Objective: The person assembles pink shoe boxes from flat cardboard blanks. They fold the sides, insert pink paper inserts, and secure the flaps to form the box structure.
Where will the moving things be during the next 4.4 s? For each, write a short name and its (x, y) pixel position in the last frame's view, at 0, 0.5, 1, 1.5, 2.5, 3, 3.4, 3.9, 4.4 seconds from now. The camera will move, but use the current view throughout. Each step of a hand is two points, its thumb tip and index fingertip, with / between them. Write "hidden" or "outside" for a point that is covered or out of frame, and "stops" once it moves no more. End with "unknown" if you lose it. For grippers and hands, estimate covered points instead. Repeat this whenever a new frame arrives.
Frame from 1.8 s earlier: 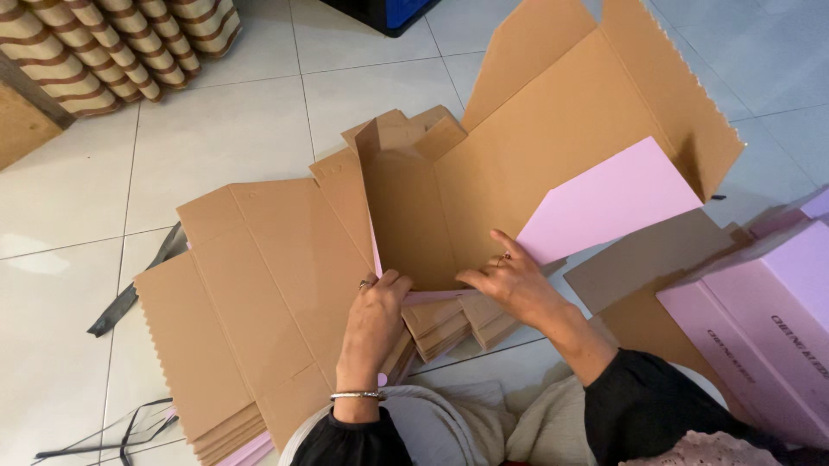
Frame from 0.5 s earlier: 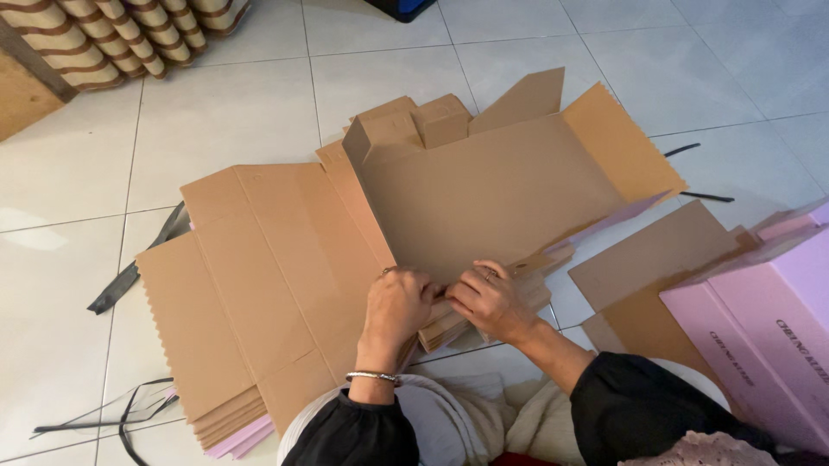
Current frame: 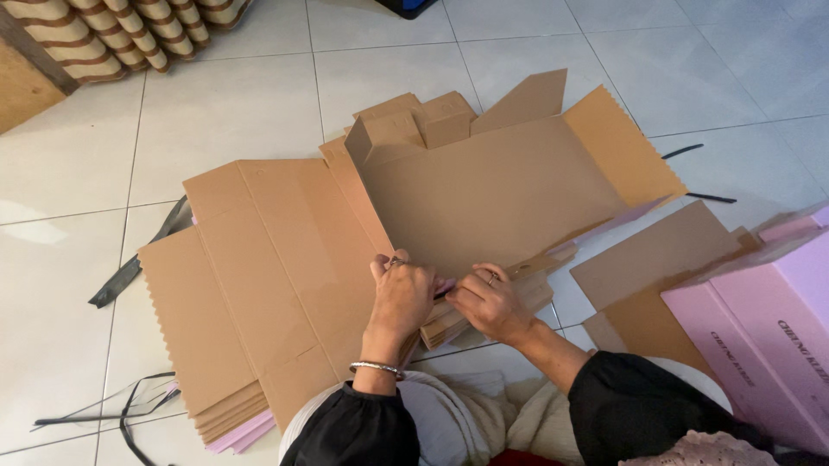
pink and brown cardboard shoe box blank: (492, 197) (498, 202) (512, 200) (520, 199) (536, 201) (546, 199) (549, 199) (558, 199) (533, 193)
left hand: (442, 281)/(431, 289) (440, 283)/(439, 287) (466, 282)/(464, 285) (474, 279)/(471, 283) (497, 284)/(489, 284) (510, 271)/(507, 275) (517, 269)/(513, 274) (526, 271)/(530, 268) (519, 270)/(525, 266)
right hand: (448, 300)/(455, 298) (464, 322)/(482, 323) (482, 308)/(476, 314) (490, 309)/(488, 312) (502, 294)/(504, 297) (510, 289)/(513, 293) stops

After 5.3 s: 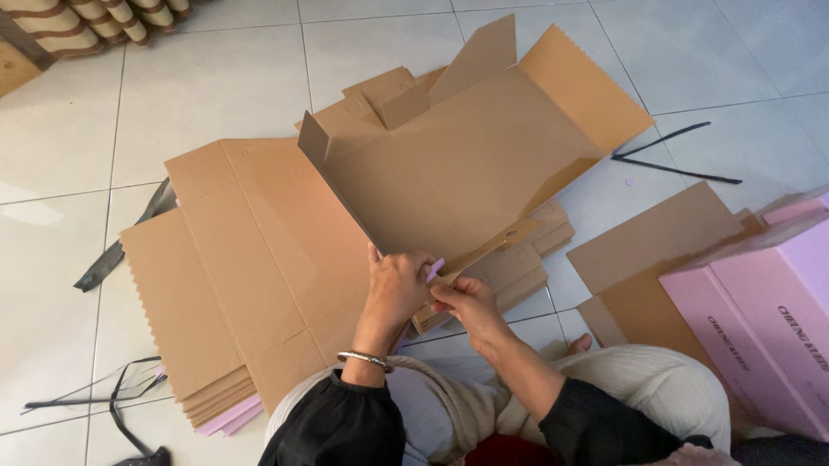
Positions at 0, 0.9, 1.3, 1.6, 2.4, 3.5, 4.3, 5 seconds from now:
left hand: (426, 267)/(433, 265) (441, 268)/(442, 267) (423, 286)/(438, 267) (425, 290)/(443, 268) (438, 289)/(449, 281) (437, 271)/(436, 275) (431, 273)/(432, 274) (436, 284)/(437, 277)

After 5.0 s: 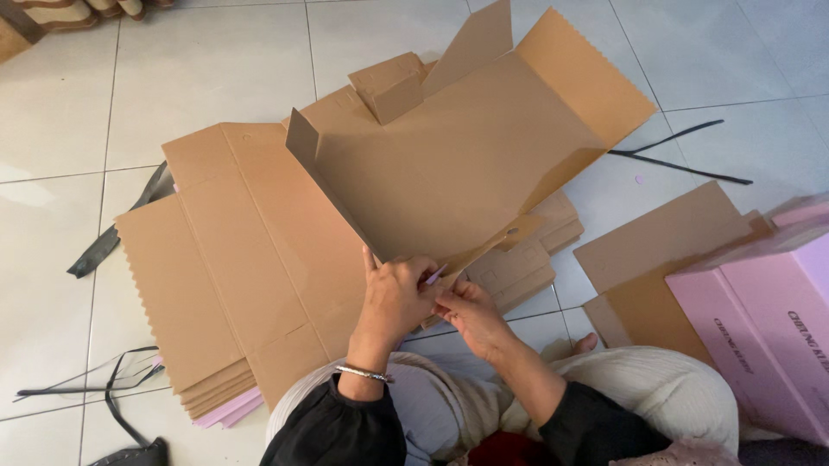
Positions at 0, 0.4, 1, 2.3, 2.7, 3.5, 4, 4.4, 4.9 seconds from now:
pink and brown cardboard shoe box blank: (457, 151) (458, 153) (451, 153) (402, 148) (404, 147) (449, 181) (450, 184) (455, 183) (460, 181)
left hand: (433, 282)/(434, 275) (433, 291)/(439, 278) (433, 280)/(437, 276) (397, 344)/(394, 309) (387, 310)/(391, 296) (371, 295)/(380, 294) (376, 299)/(375, 297) (370, 295)/(374, 294) (368, 295)/(377, 298)
right hand: (440, 289)/(441, 292) (439, 289)/(434, 291) (453, 259)/(457, 254) (413, 311)/(420, 296) (407, 299)/(416, 283) (397, 301)/(405, 288) (402, 294)/(404, 287) (398, 292)/(410, 278) (404, 296)/(405, 289)

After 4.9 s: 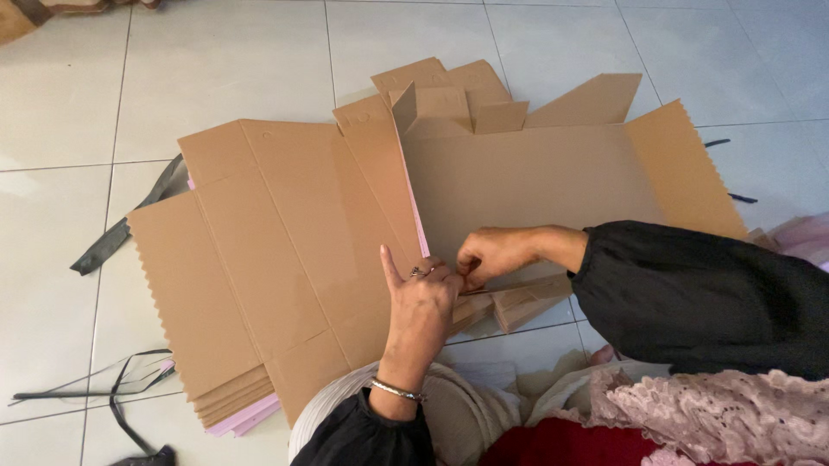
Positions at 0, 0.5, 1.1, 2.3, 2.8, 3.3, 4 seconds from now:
left hand: (449, 287)/(456, 290) (458, 293)/(463, 290) (457, 295)/(466, 289) (434, 287)/(448, 281) (427, 288)/(430, 280) (416, 288)/(415, 283) (418, 293)/(423, 277)
right hand: (469, 290)/(467, 285) (469, 287)/(468, 282) (473, 289)/(473, 282) (448, 274)/(446, 269) (449, 296)/(445, 269) (446, 300)/(434, 273) (439, 292)/(427, 265)

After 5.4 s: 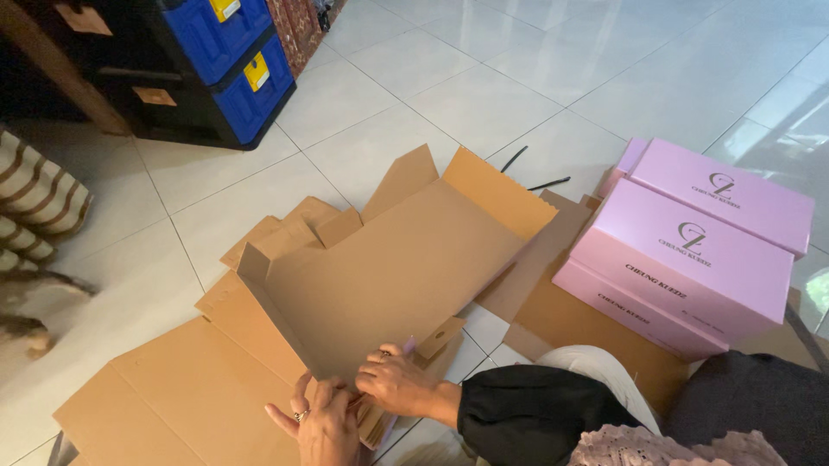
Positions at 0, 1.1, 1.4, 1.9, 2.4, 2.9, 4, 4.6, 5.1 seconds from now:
pink and brown cardboard shoe box blank: (389, 269) (387, 268) (388, 269) (386, 268) (390, 269) (356, 283) (348, 281) (336, 255) (314, 268)
left hand: (345, 405)/(352, 399) (347, 408)/(359, 393) (354, 416)/(358, 398) (351, 413)/(366, 394) (326, 396)/(328, 387) (299, 415)/(298, 387) (338, 382)/(336, 383) (333, 379)/(338, 377) (332, 380)/(333, 383)
right hand: (365, 399)/(369, 392) (369, 401)/(372, 398) (373, 399)/(370, 398) (377, 400)/(379, 404) (373, 378)/(346, 348) (415, 315)/(417, 301) (412, 302)/(435, 317) (395, 322)/(396, 308) (372, 350)/(373, 341)

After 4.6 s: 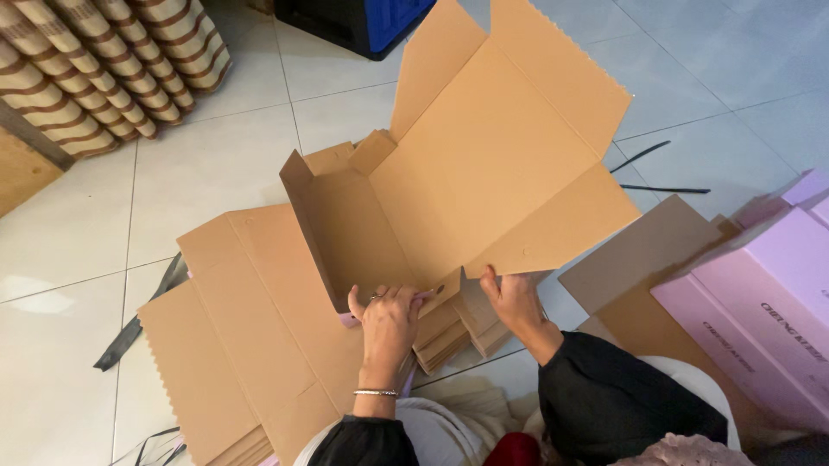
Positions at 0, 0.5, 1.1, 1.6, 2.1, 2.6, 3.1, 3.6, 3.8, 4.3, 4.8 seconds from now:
pink and brown cardboard shoe box blank: (453, 188) (430, 192) (408, 197) (373, 192) (353, 204) (331, 209) (321, 221) (341, 208) (370, 204) (430, 186) (441, 187)
left hand: (416, 298)/(421, 297) (415, 298)/(415, 301) (416, 302)/(416, 300) (413, 303)/(415, 301) (419, 298)/(412, 279) (416, 302)/(411, 281) (411, 306)/(407, 281) (410, 298)/(409, 284) (408, 302)/(408, 299) (437, 315)/(418, 286) (414, 297)/(411, 295)
right hand: (485, 269)/(489, 257) (459, 286)/(462, 278) (436, 305)/(441, 301) (427, 309)/(429, 264) (417, 320)/(419, 267) (411, 325)/(405, 276) (411, 328)/(398, 281) (419, 318)/(418, 267) (445, 303)/(446, 260) (482, 257)/(467, 261) (477, 273)/(472, 256)

